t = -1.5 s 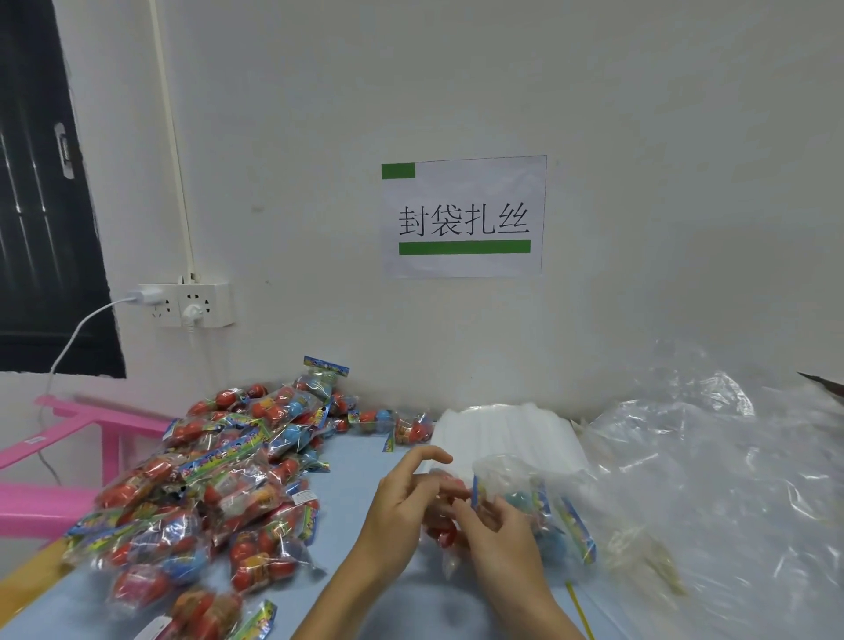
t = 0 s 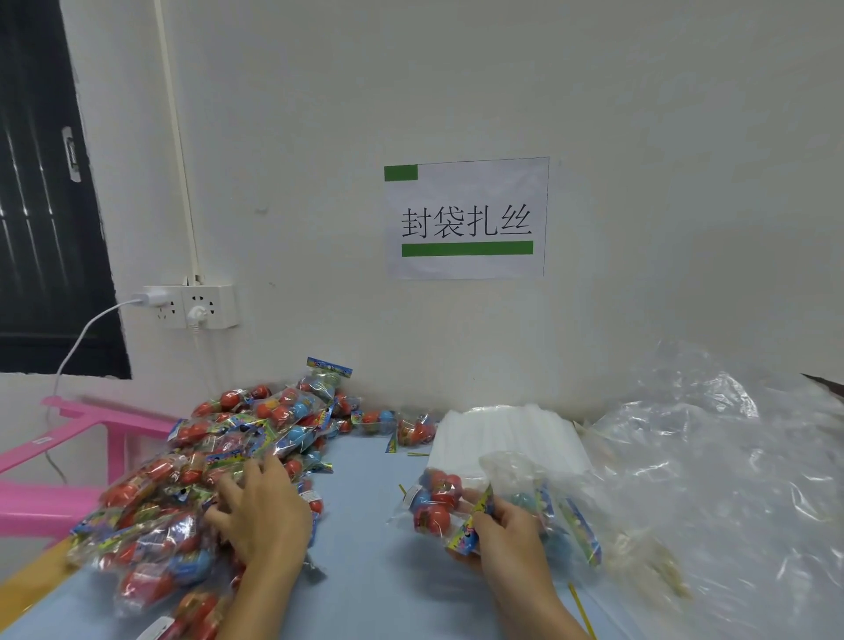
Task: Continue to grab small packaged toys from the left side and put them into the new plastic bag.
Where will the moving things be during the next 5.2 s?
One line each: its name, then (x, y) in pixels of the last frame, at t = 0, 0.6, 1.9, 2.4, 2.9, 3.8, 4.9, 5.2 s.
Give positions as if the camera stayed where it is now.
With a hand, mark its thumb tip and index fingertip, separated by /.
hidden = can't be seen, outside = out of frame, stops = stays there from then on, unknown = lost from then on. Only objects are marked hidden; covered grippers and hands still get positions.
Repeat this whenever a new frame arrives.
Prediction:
small packet of red toys: hidden hidden (394, 442) (433, 495) hidden hidden hidden hidden
left hand: (283, 492)/(274, 465) (307, 481)/(276, 464) (403, 465)/(396, 429) (421, 519)/(440, 484) (424, 505)/(420, 445) (411, 498)/(430, 452) (440, 469)/(433, 485) (447, 468)/(434, 461)
right hand: (464, 514)/(442, 511) (464, 514)/(446, 513) (463, 519)/(441, 507) (456, 512)/(438, 514) (461, 513)/(440, 500) (452, 478)/(433, 479) (453, 514)/(448, 485) (433, 493)/(443, 477)

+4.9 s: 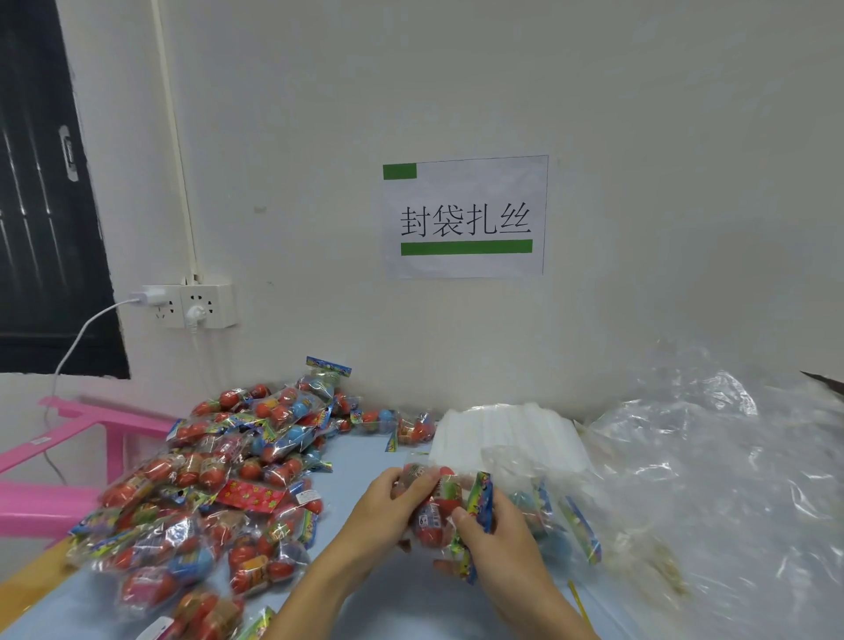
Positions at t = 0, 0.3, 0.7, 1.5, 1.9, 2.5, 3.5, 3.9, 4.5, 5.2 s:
bunch of packaged red toys: (446, 512) (449, 502) (453, 503) (449, 479) (513, 453) (525, 451) (559, 436) (582, 447) (570, 449) (543, 459)
clear plastic bag with toys: (541, 516) (541, 516) (541, 516) (541, 516) (504, 525) (504, 528) (400, 499) (371, 478) stops
left hand: (440, 468)/(433, 484) (447, 467)/(433, 460) (439, 452)/(443, 469) (431, 450)/(444, 456) (500, 534)/(496, 492) (483, 524)/(495, 505) (357, 471)/(337, 443) (472, 494)/(473, 433) (425, 507)/(477, 440) (436, 480)/(436, 484)
right hand: (453, 513)/(448, 484) (433, 492)/(443, 476) (434, 496)/(452, 485) (434, 479)/(449, 451) (528, 432)/(503, 434) (534, 428)/(514, 437) (571, 419)/(554, 417) (577, 429)/(588, 443) (559, 438)/(572, 442) (528, 461)/(544, 423)

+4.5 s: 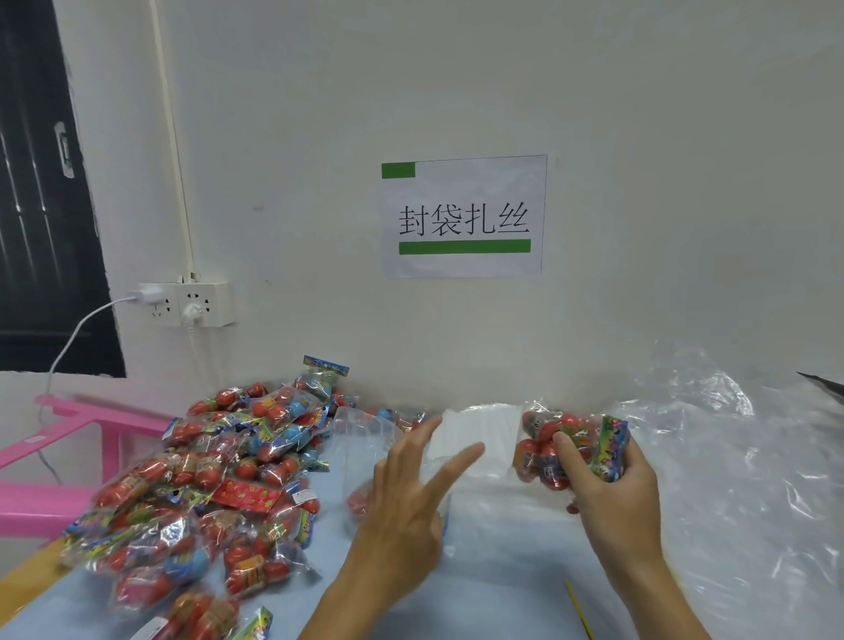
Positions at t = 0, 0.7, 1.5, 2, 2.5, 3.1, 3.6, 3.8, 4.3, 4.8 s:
bunch of packaged red toys: (567, 449) (541, 459) (518, 490) (495, 489) (509, 480) (476, 498) (479, 489) (474, 494) (456, 518) (455, 526)
clear plastic bag with toys: (364, 478) (364, 478) (364, 478) (364, 478) (364, 478) (364, 478) (364, 478) (362, 476) (401, 494) (400, 496)
left hand: (422, 507)/(474, 440) (433, 480)/(433, 484) (451, 516)/(477, 455) (471, 507)/(475, 432) (475, 480)/(467, 443) (432, 468)/(451, 439) (440, 463)/(446, 441) (438, 462)/(449, 452) (411, 442)/(424, 441) (431, 452)/(449, 458)
right hand: (556, 437)/(569, 442) (526, 461)/(541, 423) (506, 479)/(512, 482) (469, 490)/(479, 473) (486, 467)/(510, 460) (449, 513)/(467, 473) (458, 495)/(481, 465) (448, 502)/(473, 462) (425, 542)/(438, 489) (426, 549)/(430, 499)

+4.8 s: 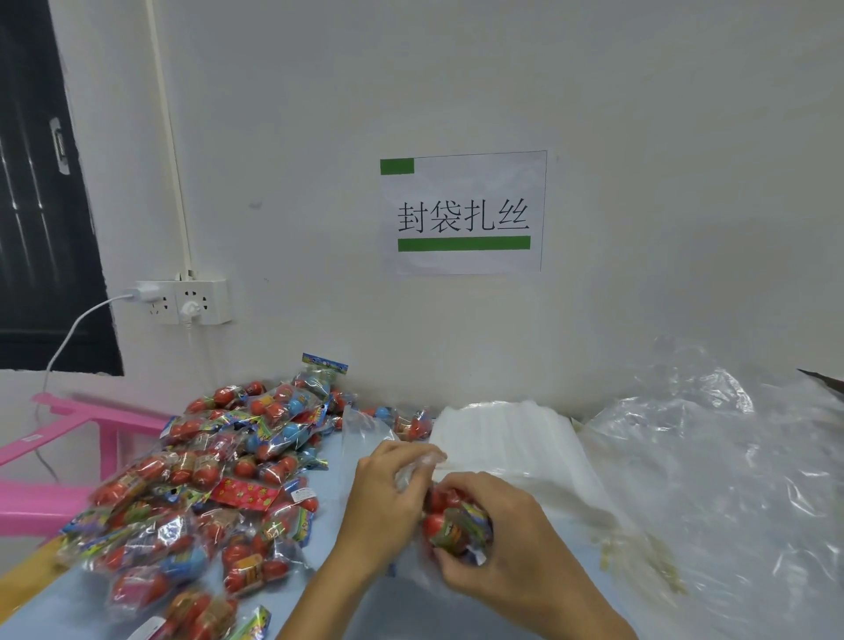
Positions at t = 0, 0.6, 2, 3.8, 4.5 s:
bunch of packaged red toys: (455, 524) (495, 484) (515, 495) (452, 497) (500, 500)
clear plastic bag with toys: (400, 495) (414, 485) (462, 500) (457, 512) (494, 539)
left hand: (431, 450)/(449, 456) (462, 482)/(436, 452) (507, 450)/(524, 433) (592, 487)/(576, 505) (491, 458)/(498, 452)
right hand: (425, 547)/(430, 497) (471, 480)/(487, 468) (491, 455)/(467, 476) (529, 557)/(521, 576) (468, 470)/(478, 509)

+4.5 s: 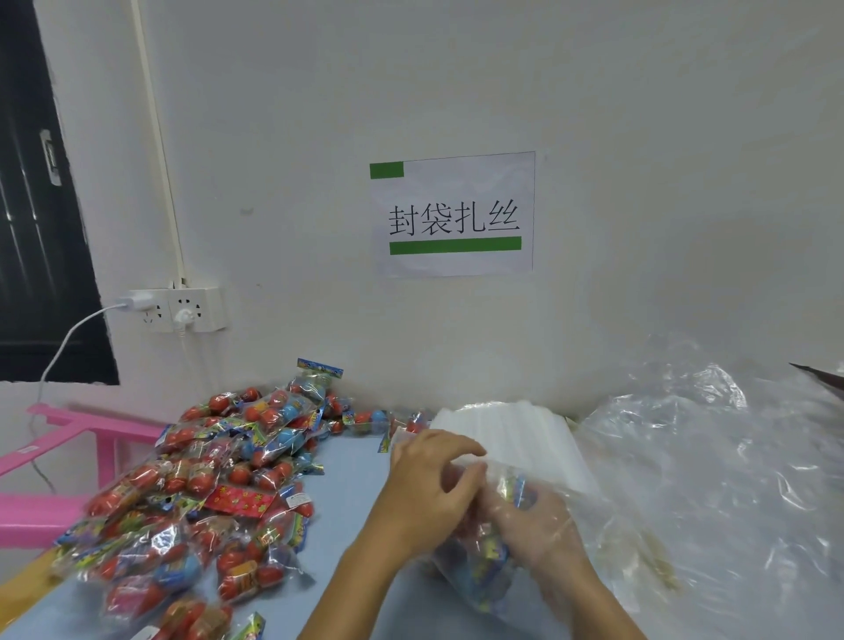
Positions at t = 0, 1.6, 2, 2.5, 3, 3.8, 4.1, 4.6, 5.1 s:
bunch of packaged red toys: (492, 501) (427, 486) (430, 489) (454, 501) hidden hidden hidden hidden hidden
clear plastic bag with toys: (481, 541) (466, 534) (471, 536) (467, 537) (435, 501) (454, 487) (453, 492) stops
left hand: (482, 460)/(489, 454) (530, 483)/(542, 483) (542, 495)/(550, 492) (443, 470)/(457, 456) (379, 459)/(391, 470) (394, 476)/(406, 486) (388, 467)/(400, 472) (414, 477)/(419, 463) (391, 464)/(395, 464)
right hand: (460, 472)/(470, 511) (457, 507)/(471, 507) (494, 517)/(489, 505) (485, 471)/(466, 496) (584, 431)/(553, 429) (489, 485)/(490, 483) (497, 491)/(492, 486) (494, 490)/(492, 501) (514, 479)/(508, 487)

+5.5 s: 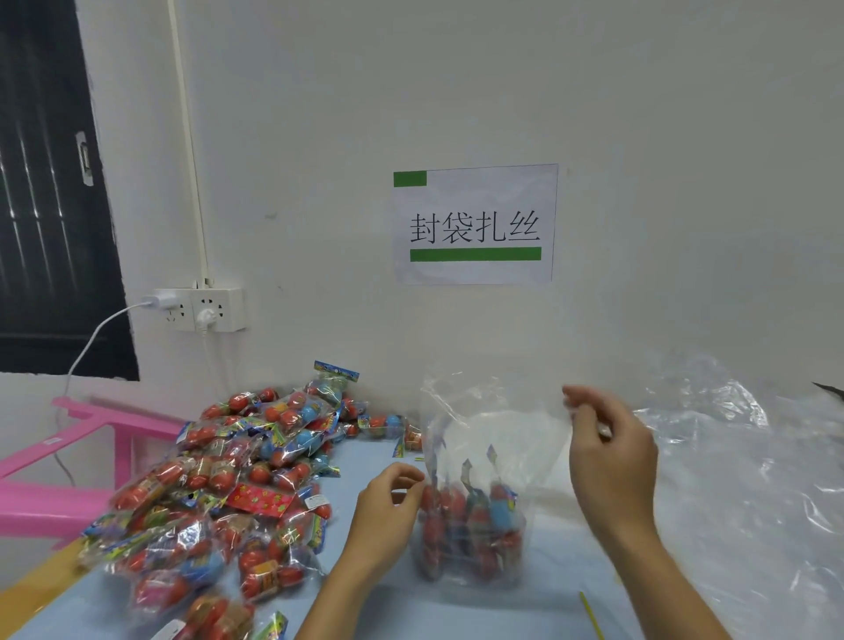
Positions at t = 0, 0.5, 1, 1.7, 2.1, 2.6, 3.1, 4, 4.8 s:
left hand: (418, 482)/(427, 482) (410, 480)/(422, 481) (410, 477)/(423, 478) (411, 476)/(424, 478) (412, 478)/(424, 480) (402, 475)/(418, 470) (399, 478)/(416, 472) (405, 477)/(420, 471) (459, 555)/(425, 458)
right hand: (585, 407)/(562, 387) (477, 429)/(472, 444) (473, 479)/(475, 488) (489, 449)/(486, 459) (506, 473)/(508, 482) (469, 449)/(460, 472) (450, 456)/(436, 478) (447, 446)/(444, 443) (574, 512)/(549, 468)

